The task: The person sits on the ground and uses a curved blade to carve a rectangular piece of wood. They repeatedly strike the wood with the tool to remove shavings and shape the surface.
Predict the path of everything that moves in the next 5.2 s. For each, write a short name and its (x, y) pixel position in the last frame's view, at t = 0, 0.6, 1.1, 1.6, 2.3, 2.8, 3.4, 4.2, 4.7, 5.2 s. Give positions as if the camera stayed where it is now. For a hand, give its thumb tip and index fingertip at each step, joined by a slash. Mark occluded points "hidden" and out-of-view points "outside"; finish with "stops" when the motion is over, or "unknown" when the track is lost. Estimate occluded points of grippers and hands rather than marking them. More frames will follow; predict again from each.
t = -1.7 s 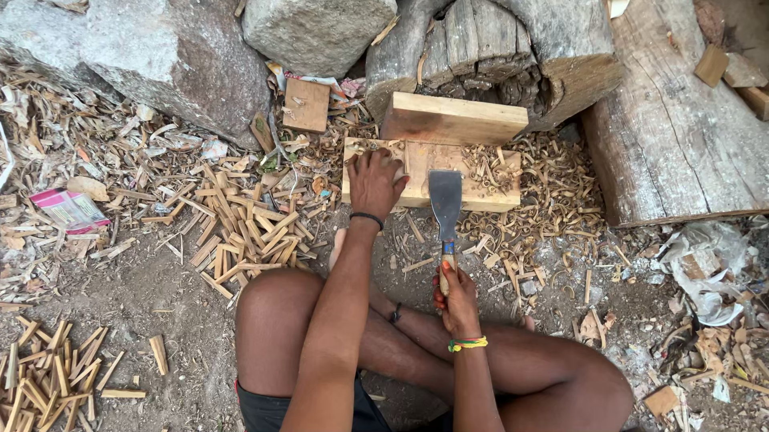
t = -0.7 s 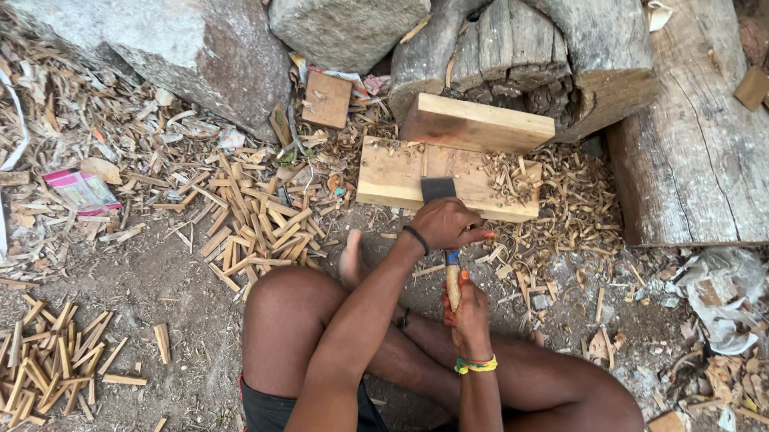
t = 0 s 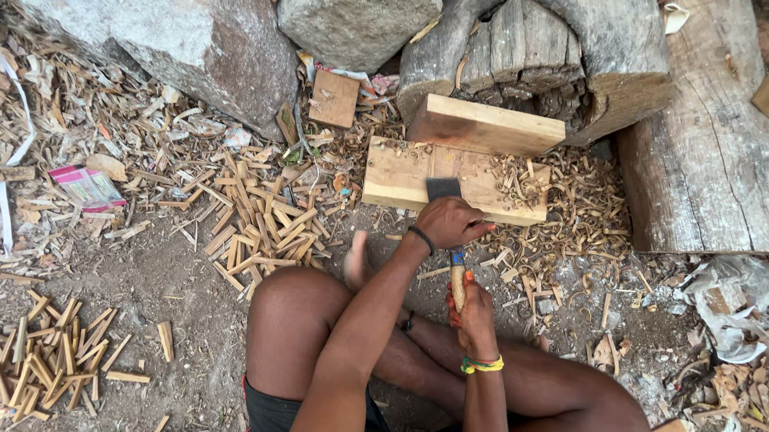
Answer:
wide-bladed chisel with wooden handle: (455, 250) (450, 227) (451, 213) (479, 251) (473, 245) (475, 252) (460, 249) (454, 243) (447, 236) (457, 220)
left hand: (491, 228)/(475, 226) (489, 205)/(471, 205) (492, 192)/(473, 193) (445, 189)/(443, 174) (430, 181)/(423, 169) (480, 209)/(472, 167) (499, 234)/(475, 229) (491, 215)/(478, 216) (486, 211)/(469, 208) (499, 210)/(479, 205)
right hand: (472, 276)/(451, 289) (459, 253)/(442, 267) (459, 238)/(440, 250) (482, 275)/(465, 285) (473, 270)/(460, 278) (488, 280)/(466, 289) (476, 275)/(457, 288) (466, 270)/(449, 286) (453, 260)/(437, 276) (468, 247)/(445, 256)

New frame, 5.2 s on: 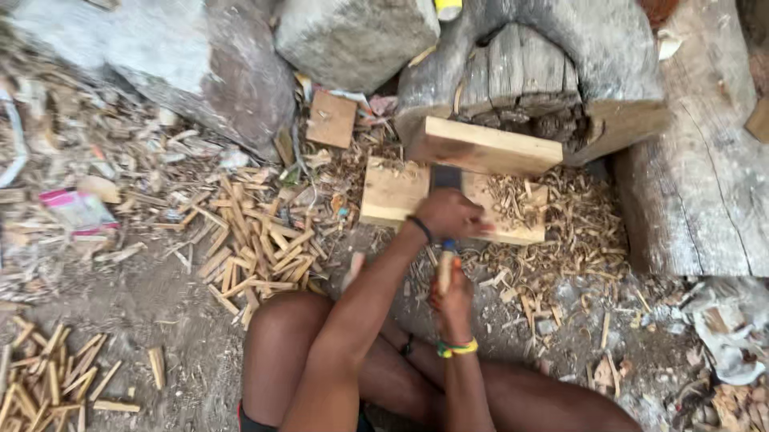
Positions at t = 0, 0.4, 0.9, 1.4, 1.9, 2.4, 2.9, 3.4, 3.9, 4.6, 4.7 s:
wide-bladed chisel with wooden handle: (448, 239) (455, 267) (450, 259) (441, 260) (438, 240) (438, 235) (465, 276) (475, 276) (448, 268) (441, 250) (440, 244)
left hand: (490, 230)/(469, 224) (496, 264)/(487, 258) (491, 246)/(472, 242) (481, 231)/(469, 232) (480, 212)/(466, 214) (471, 210)/(450, 211) (423, 212)/(418, 191) (435, 198)/(421, 170) (493, 253)/(485, 237) (480, 223)/(469, 218) (481, 217)/(468, 212)
right hand: (459, 266)/(437, 275) (466, 287)/(446, 302) (467, 286)/(446, 302) (452, 284)/(436, 302) (447, 265)/(430, 283) (447, 256)/(429, 264) (469, 302)/(452, 313) (481, 302)/(462, 311) (458, 295)/(443, 310) (449, 277)/(435, 294) (447, 270)/(433, 287)

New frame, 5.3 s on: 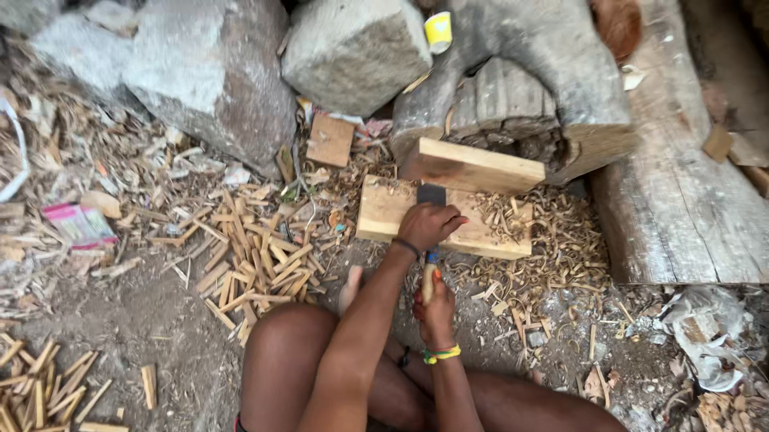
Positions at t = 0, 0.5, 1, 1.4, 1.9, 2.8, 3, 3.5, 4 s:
wide-bladed chisel with wooden handle: (431, 250) (490, 287) (463, 285) (465, 287) (475, 280) (459, 263) (461, 267) (462, 281) (471, 283)
small thin wooden stick: (415, 191) (412, 188) (425, 244) (316, 300) hidden hidden hidden hidden hidden
small thin wooden stick: hidden hidden hidden hidden hidden (223, 310) (228, 307) (203, 319) (437, 220)
left hand: (466, 222)/(453, 218) (432, 215)/(412, 192) (446, 250)/(443, 239) (309, 328)/(300, 316) outside (203, 306)/(213, 294) (205, 304)/(212, 300) (208, 332)/(194, 324) (440, 238)/(423, 231)
right hand: (441, 271)/(425, 283) (487, 318)/(466, 323) (463, 311)/(447, 318) (468, 308)/(454, 320) (479, 296)/(463, 308) (461, 281)/(448, 292) (463, 284)/(450, 296) (457, 300)/(446, 312) (464, 303)/(452, 318)

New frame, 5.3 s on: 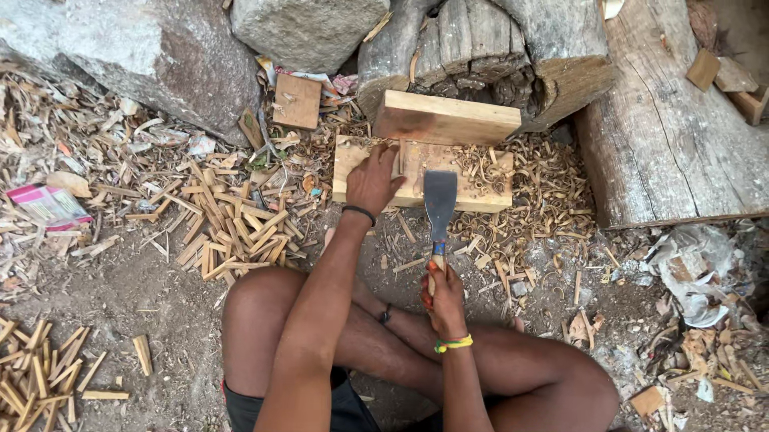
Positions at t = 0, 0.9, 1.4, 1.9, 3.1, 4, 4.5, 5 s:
wide-bladed chisel with wooden handle: (439, 240) (426, 244) (421, 246) (415, 236) (463, 244) (427, 243) (433, 241) (425, 239)
left hand: (404, 179)/(393, 147) (462, 231)/(444, 230) (457, 221)/(451, 218) (445, 203)/(449, 201) (416, 177)/(403, 159) (464, 215)/(455, 216) stops
right hand: (433, 266)/(429, 269) (442, 268)/(424, 277) (433, 267)/(417, 282) (422, 253)/(407, 271) (471, 265)/(450, 278) (441, 263)/(425, 282) (449, 261)/(434, 277) (434, 261)/(419, 278)

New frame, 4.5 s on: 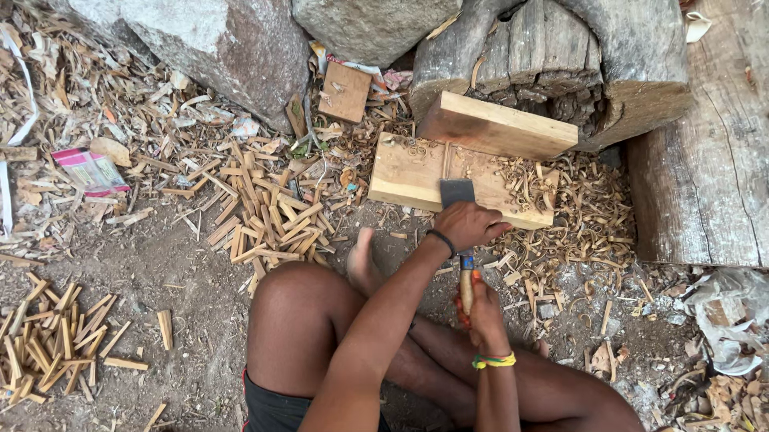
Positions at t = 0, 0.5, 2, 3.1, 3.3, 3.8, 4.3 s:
wide-bladed chisel with wooden handle: (465, 252) (458, 249) (476, 262) (473, 256) (455, 249) (453, 233) (453, 222)
left hand: (510, 228)/(497, 227) (504, 226)/(491, 227) (450, 190)/(445, 161) (481, 202)/(465, 148) (513, 242)/(511, 209) (505, 208)/(482, 209) (494, 202)/(480, 190)
right hand: (479, 275)/(461, 289) (464, 273)/(446, 288) (475, 289)/(458, 297) (478, 281)/(457, 292) (465, 271)/(446, 287) (460, 252)/(442, 268) (465, 241)/(442, 254)

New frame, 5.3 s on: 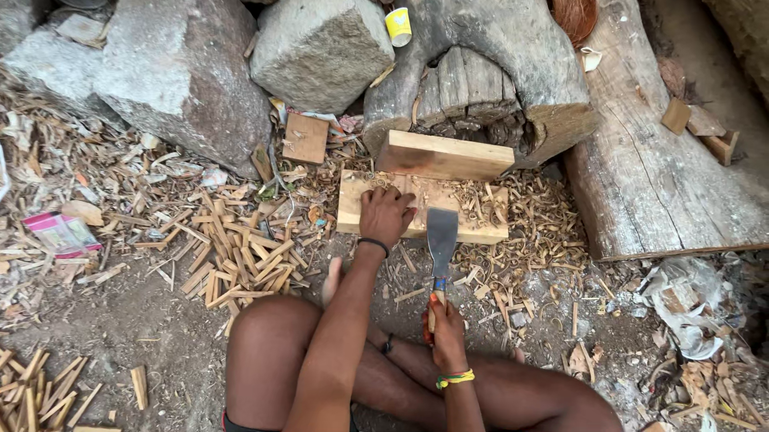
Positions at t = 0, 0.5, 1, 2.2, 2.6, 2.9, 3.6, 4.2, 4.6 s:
wide-bladed chisel with wooden handle: (440, 275) (443, 275) (434, 273) (426, 273) (422, 267) (423, 246) (454, 276) (428, 272) (426, 272)
left hand: (414, 211)/(413, 197) (411, 212)/(405, 177) (479, 268)/(476, 244) (468, 252)/(451, 250) (466, 241)/(447, 240) (465, 217)/(449, 217) (461, 257)/(453, 239) (457, 250)/(441, 255) (455, 247)/(445, 250)
right hand: (435, 298)/(430, 308) (442, 297)/(434, 307) (443, 295)/(428, 310) (436, 294)/(421, 311) (426, 289)/(410, 302) (426, 266)/(411, 278) (465, 294)/(446, 309) (443, 292)/(428, 310) (442, 291)/(424, 309)

